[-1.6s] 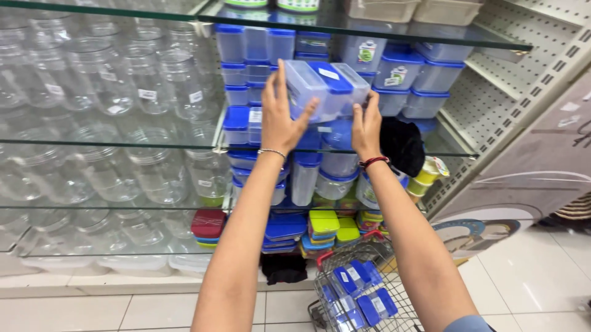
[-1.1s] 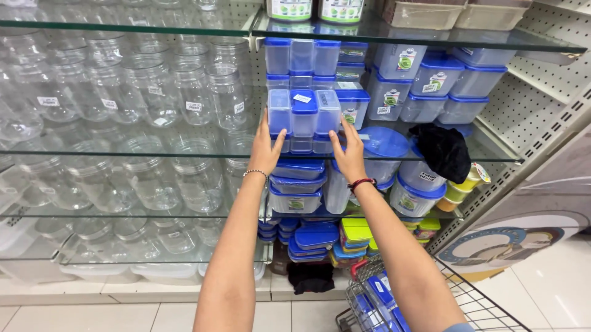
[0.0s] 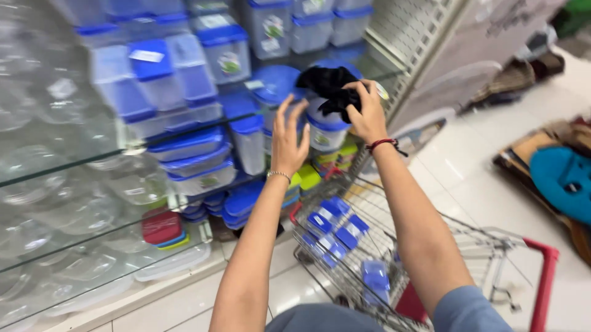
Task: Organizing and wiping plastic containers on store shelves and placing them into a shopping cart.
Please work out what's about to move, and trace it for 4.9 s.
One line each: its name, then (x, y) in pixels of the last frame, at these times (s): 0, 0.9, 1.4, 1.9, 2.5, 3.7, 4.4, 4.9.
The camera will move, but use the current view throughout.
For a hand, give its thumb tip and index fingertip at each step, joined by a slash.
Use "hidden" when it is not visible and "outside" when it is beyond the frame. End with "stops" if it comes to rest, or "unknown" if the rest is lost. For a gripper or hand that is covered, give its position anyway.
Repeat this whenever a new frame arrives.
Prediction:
three-pack of clear containers, two blue lids up: (375, 279) (360, 287) (361, 285) (356, 288) (367, 250) (259, 88) (261, 84) (264, 76)
black cloth: (331, 89) (369, 311) (365, 306) (361, 312) (375, 277) (257, 74) (260, 87) (297, 65)
left hand: (307, 127)/(308, 106) (349, 291)/(349, 283) (358, 284)/(349, 282) (361, 275)/(340, 284) (374, 249)/(331, 234) (278, 102)/(226, 65) (274, 106)/(225, 73) (279, 103)/(228, 75)
right hand: (350, 107)/(348, 89) (369, 311)/(377, 296) (364, 300)/(382, 291) (362, 312)/(374, 293) (375, 276)/(383, 244) (259, 89)/(250, 55) (247, 79)/(247, 71) (288, 53)/(290, 40)

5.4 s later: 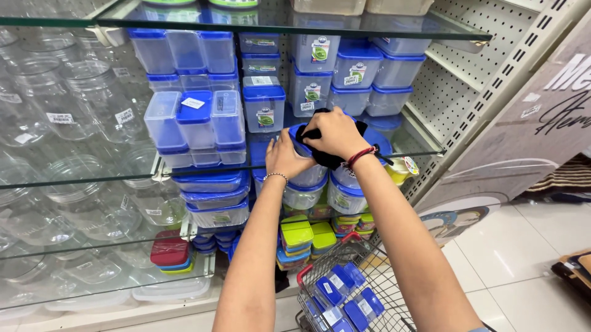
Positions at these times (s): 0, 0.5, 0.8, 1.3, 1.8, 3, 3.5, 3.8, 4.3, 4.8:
black cloth: (328, 143) (338, 129) (349, 125) (346, 144) (323, 139) (362, 137) (360, 142) (330, 138) (331, 124) (365, 127)
right hand: (306, 142)/(307, 135) (318, 124)/(321, 115) (336, 119)/(342, 111) (331, 130)/(337, 123) (301, 138)/(302, 129) (349, 124)/(357, 116) (340, 131)/(349, 124) (302, 142)/(308, 136) (307, 121)/(307, 115) (355, 113)/(361, 107)

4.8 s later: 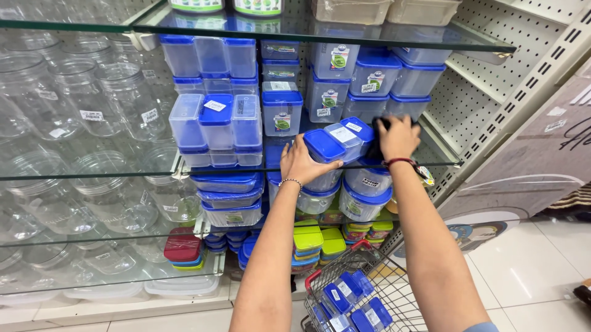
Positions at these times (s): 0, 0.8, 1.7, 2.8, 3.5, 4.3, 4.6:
three-pack of clear containers, two blue lids up: (339, 142) (306, 80) (215, 93) (193, 80) stops
three-pack of clear containers with blue lids: (371, 317) (371, 317) (371, 317) (371, 317) (371, 317) outside (387, 331)
black cloth: (386, 136) (396, 145) (396, 145) (407, 157) (419, 326) outside outside
left hand: (341, 166)/(302, 134) (300, 111)/(236, 58) (193, 112)/(170, 90) (370, 168)/(371, 152) (391, 329)/(397, 315) outside/(348, 325) outside/(365, 331)
right hand: (375, 122)/(382, 116) (345, 98)/(358, 83) (251, 116)/(264, 100) (400, 171)/(434, 147) outside/(429, 319) outside outside

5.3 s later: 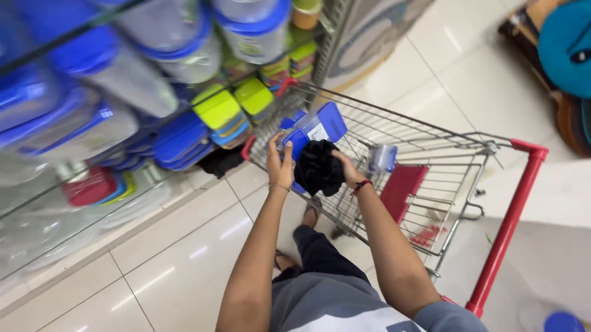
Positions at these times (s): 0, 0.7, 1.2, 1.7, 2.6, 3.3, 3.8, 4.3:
three-pack of clear containers with blue lids: (314, 134) outside outside outside outside outside outside outside
black cloth: (319, 168) outside outside outside outside outside outside outside
left hand: (290, 142)/(282, 132) outside outside outside outside outside outside outside
right hand: (335, 150)/(326, 154) outside outside outside outside outside outside outside

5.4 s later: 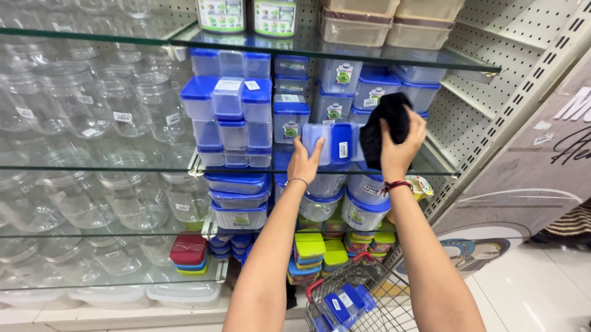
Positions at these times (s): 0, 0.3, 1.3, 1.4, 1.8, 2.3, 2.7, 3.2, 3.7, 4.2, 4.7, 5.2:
three-pack of clear containers with blue lids: (340, 143) (334, 149) (337, 162) (338, 161) (337, 160) (339, 159) (342, 161) (339, 157) (340, 156) (326, 87) (226, 76) (221, 74)
black cloth: (385, 127) (350, 144) (338, 142) (347, 138) (340, 146) (349, 137) (329, 153) (357, 136) (391, 155) (397, 157) stops
left hand: (324, 142)/(298, 134) (320, 145)/(300, 134) (334, 181)/(305, 144) (334, 181)/(306, 145) (333, 181)/(304, 146) (335, 179)/(307, 145) (326, 178)/(304, 145) (334, 178)/(307, 145) (333, 173)/(305, 142) (319, 109)/(261, 55) (204, 88)/(174, 66) (195, 85)/(176, 65)
right hand: (380, 121)/(399, 108) (344, 137)/(356, 115) (328, 140)/(338, 122) (340, 139)/(352, 121) (330, 143)/(341, 127) (344, 139)/(354, 123) (325, 148)/(333, 134) (354, 134)/(364, 119) (386, 136)/(418, 126) (372, 90)/(366, 79) (260, 94)/(272, 63) (254, 91)/(269, 70)

